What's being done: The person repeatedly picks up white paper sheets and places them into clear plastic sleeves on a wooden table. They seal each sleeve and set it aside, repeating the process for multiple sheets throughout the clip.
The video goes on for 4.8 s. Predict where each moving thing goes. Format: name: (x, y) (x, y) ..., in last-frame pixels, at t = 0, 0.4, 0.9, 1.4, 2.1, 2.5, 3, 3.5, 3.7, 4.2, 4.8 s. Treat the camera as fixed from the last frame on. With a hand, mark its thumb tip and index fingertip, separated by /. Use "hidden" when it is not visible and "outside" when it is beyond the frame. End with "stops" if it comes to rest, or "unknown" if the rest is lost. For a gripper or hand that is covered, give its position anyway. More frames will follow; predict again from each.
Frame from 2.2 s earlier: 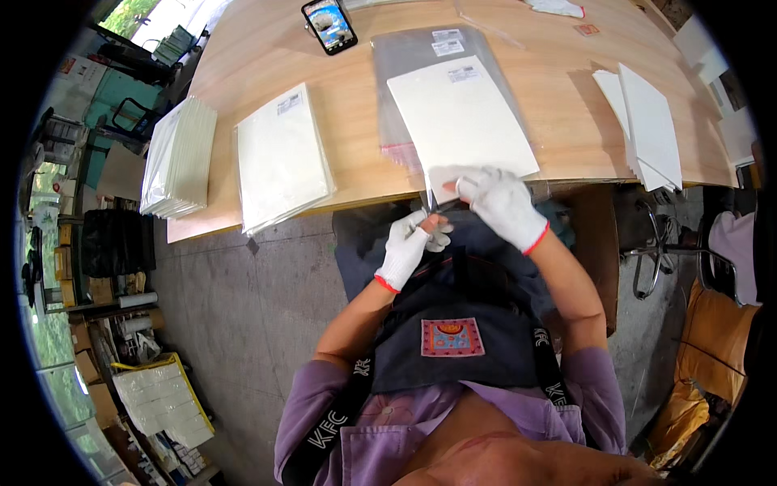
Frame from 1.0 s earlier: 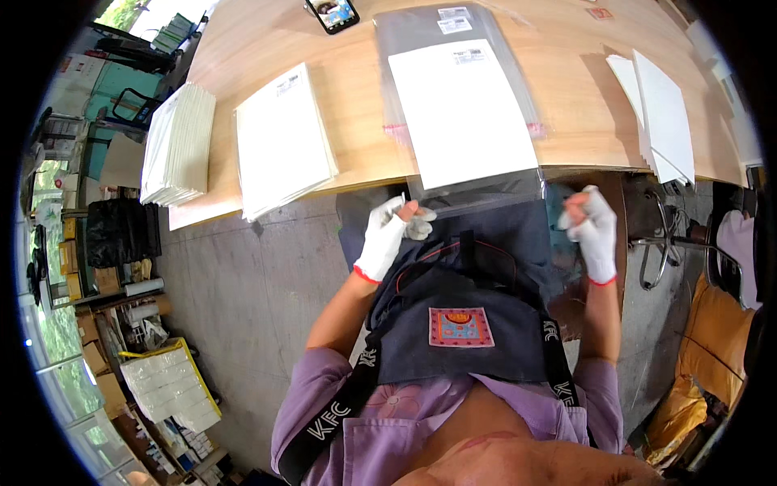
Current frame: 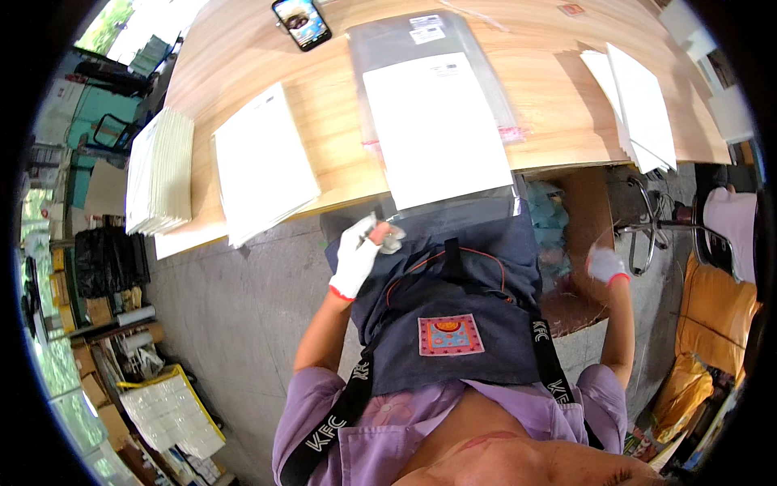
white paper sheet: (437, 128) (432, 125) (429, 144) (378, 137) (259, 163) stops
clear plastic sleeve with label: (437, 131) (432, 127) (429, 144) (378, 137) (259, 163) stops
white paper sheet: (641, 106) (641, 106) (641, 106) (641, 106) (641, 106) (641, 106) (638, 98) (636, 88) (558, 130) (508, 183) (495, 176)
clear plastic sleeve with label: (395, 44) (395, 44) (395, 44) (395, 44) (395, 44) (395, 44) (395, 44) (395, 44) (414, 86) (419, 85) (414, 92)
left hand: (382, 223)/(390, 230) (408, 222)/(411, 215) (373, 206)/(372, 197) (320, 213)/(321, 207) (233, 235)/(226, 217) (225, 234)/(218, 214) (271, 200)/(255, 179) (419, 156)/(421, 134) (410, 147)/(412, 130) (392, 145)/(403, 130) (420, 177)/(428, 148)
right hand: (594, 249)/(596, 243) (505, 200)/(497, 180) (507, 175)/(508, 184) (462, 189)/(460, 186) (410, 176)/(402, 173) (657, 164)/(654, 161) (676, 152)/(670, 154) (667, 140)/(659, 136) (636, 167)/(625, 171) (576, 205)/(562, 197) (556, 215)/(546, 200)

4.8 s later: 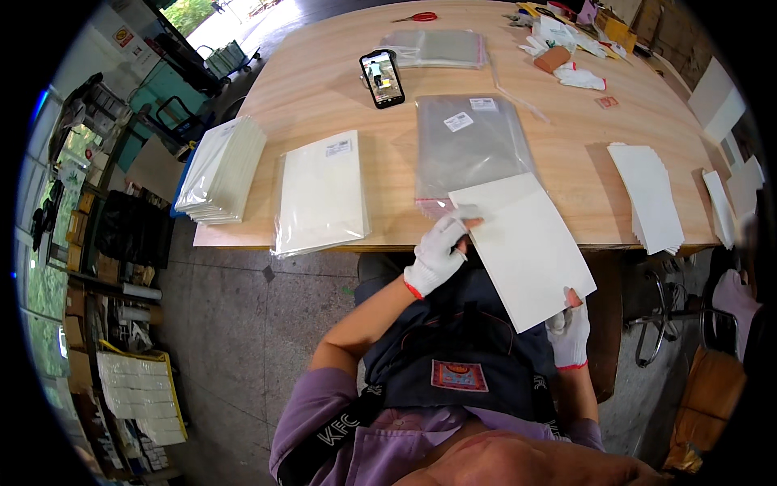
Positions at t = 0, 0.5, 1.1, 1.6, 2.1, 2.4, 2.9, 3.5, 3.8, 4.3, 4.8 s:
white paper sheet: (522, 249) (507, 240) (499, 225) (488, 196) (488, 193) (489, 193) (482, 199) (483, 202) (478, 214) (389, 189) (325, 191)
clear plastic sleeve with label: (470, 165) (461, 163) (500, 211) (492, 199) (491, 196) (491, 196) (484, 202) (488, 204) (481, 213) (389, 188) (325, 191)
left hand: (460, 239)/(472, 214) (460, 234)/(466, 228) (470, 290)/(475, 292) (448, 276)/(455, 279) (440, 270)/(448, 277) (442, 270)/(449, 279) (430, 277)/(434, 283) (441, 279)/(447, 273) (424, 259)/(425, 257) (325, 248)/(330, 242) (270, 232)/(268, 218)
right hand: (570, 291)/(563, 278) (566, 274)/(555, 264) (534, 284)/(522, 275) (483, 286)/(477, 272) (458, 281)/(466, 273) (457, 286)/(464, 278) (595, 328)/(598, 323) (529, 268)/(535, 259) (542, 248)/(538, 261) (455, 241)/(453, 242) (362, 217)/(379, 200)

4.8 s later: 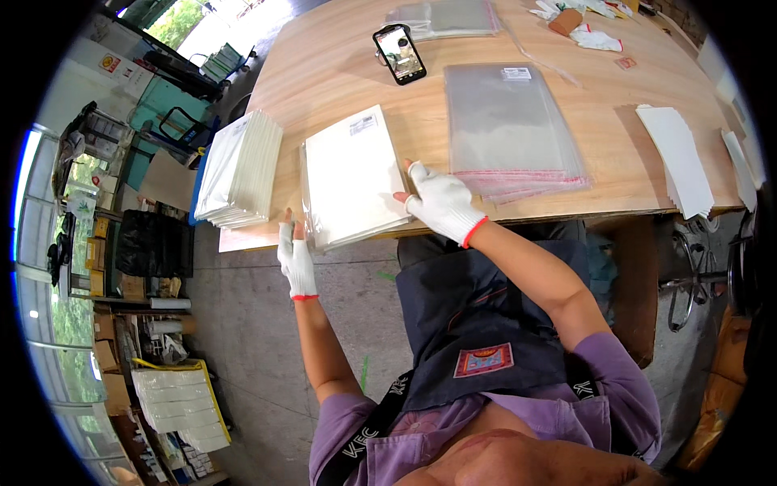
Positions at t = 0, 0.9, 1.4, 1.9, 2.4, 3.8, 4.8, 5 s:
white paper sheet: (676, 159) (676, 159) (674, 149) (593, 195) (572, 215) (551, 197) (522, 152) (523, 152)
clear plastic sleeve with label: (507, 129) (507, 129) (507, 129) (509, 111) (509, 121) (544, 182) (522, 156) (523, 156)
left hand: (300, 226)/(295, 212) (405, 232)/(411, 218) (504, 190)/(506, 165) (485, 161)/(490, 148) (475, 159)/(487, 146) (531, 262)/(536, 263) (485, 239)/(492, 242) (484, 240)/(491, 244)
right hand: (399, 199)/(414, 180) (694, 218)/(688, 218) (708, 195)/(702, 192) (659, 219)/(647, 207) (632, 240)/(616, 227) (587, 252)/(574, 246) (511, 240)/(515, 230) (500, 245)/(505, 238)

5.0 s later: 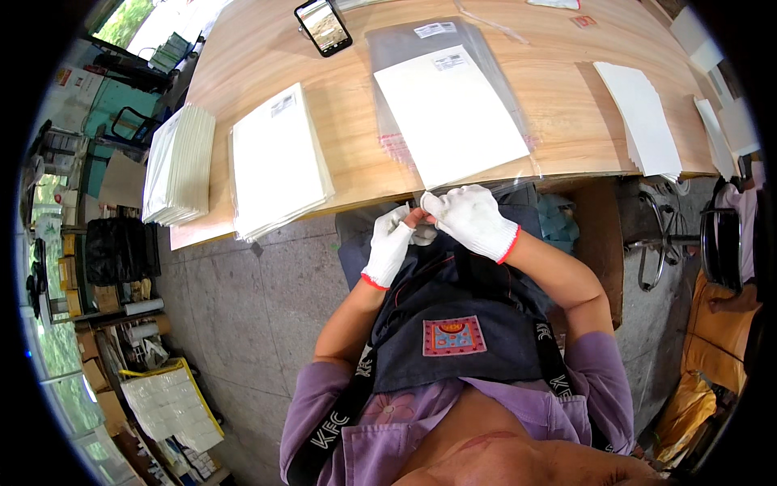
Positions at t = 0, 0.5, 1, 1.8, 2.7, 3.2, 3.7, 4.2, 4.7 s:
white paper sheet: (452, 115) (449, 126) (446, 123) (425, 141) (276, 160) stops
clear plastic sleeve with label: (453, 119) (451, 129) (446, 125) (425, 141) (276, 160) stops
white paper sheet: (639, 119) (639, 119) (639, 119) (639, 119) (639, 119) (639, 119) (635, 102) (516, 202) (517, 162)
clear plastic sleeve with label: (407, 44) (407, 44) (407, 44) (407, 44) (407, 44) (407, 44) (407, 44) (454, 75) (448, 74)
left hand: (416, 211)/(427, 214) (404, 220)/(411, 222) (420, 217)/(428, 208) (378, 202)/(381, 201) (226, 269)/(209, 256) (352, 188)/(355, 164) (426, 147)/(429, 124) (422, 134)/(425, 122) (423, 137)/(434, 121)
right hand: (433, 215)/(440, 207) (604, 241)/(605, 238) (513, 186)/(518, 178) (501, 192)/(494, 189) (553, 160)/(541, 150) (656, 161)/(649, 170) (665, 153)/(662, 154) (592, 203)/(575, 193) (569, 207)/(561, 191)

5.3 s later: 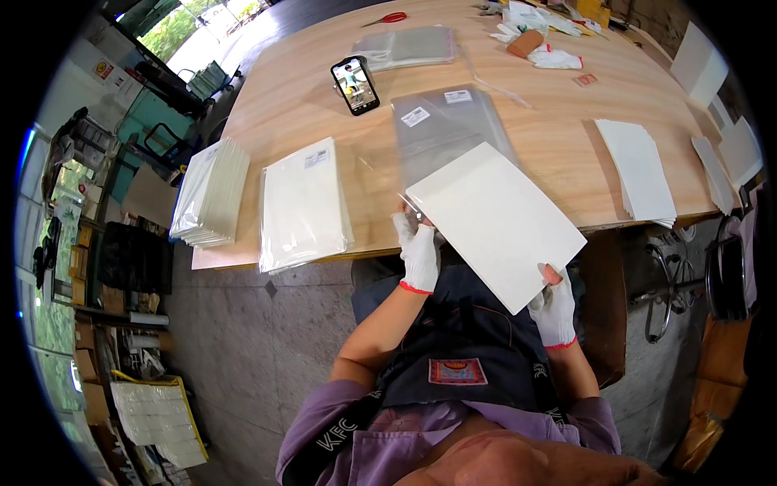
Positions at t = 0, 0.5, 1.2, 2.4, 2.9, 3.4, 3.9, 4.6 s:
white paper sheet: (495, 225) (489, 226) (470, 182) (459, 190) (455, 187) (449, 207) (326, 194) (300, 203)
clear plastic sleeve with label: (442, 153) (482, 209) (471, 185) (460, 193) (454, 189) (449, 207) (325, 194) (300, 203)
left hand: (431, 216)/(412, 195) (459, 283)/(467, 280) (440, 267)/(448, 269) (410, 274)/(416, 275) (428, 272)/(431, 265) (405, 257)/(409, 255) (277, 257)/(276, 241) (259, 253)/(262, 243)
right hand: (550, 265)/(541, 248) (521, 273)/(517, 265) (476, 243)/(464, 229) (602, 298)/(606, 296) (515, 245)/(518, 236) (529, 240)/(523, 243) (395, 230)/(397, 236) (362, 257)/(369, 238)

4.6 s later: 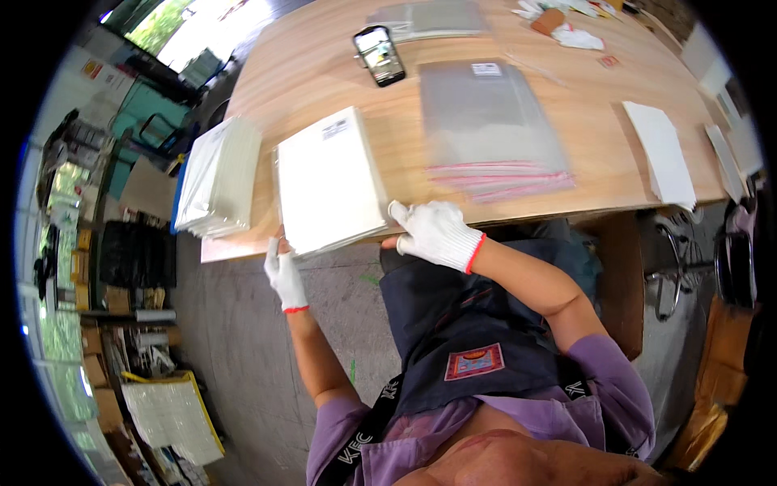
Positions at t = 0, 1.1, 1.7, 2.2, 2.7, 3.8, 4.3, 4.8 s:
white paper sheet: (660, 153) (657, 147) (568, 203) (553, 195) (547, 196) (532, 203) (515, 159) (505, 158)
clear plastic sleeve with label: (490, 128) (490, 128) (476, 110) (481, 112) (481, 120) (511, 182) (504, 163) (497, 161)
left hand: (280, 240)/(282, 229) (476, 192)/(477, 166) (456, 163)/(463, 150) (465, 170)/(478, 159) (475, 182)/(446, 163) (493, 254)/(495, 244) (482, 250)/(485, 247) (466, 244)/(472, 247)
right hand: (403, 239)/(409, 218) (689, 190)/(683, 183) (638, 215)/(624, 202) (598, 234)/(590, 219) (595, 236)/(586, 222) (559, 254)/(552, 244) (518, 254)/(509, 238) (504, 240)/(503, 230)

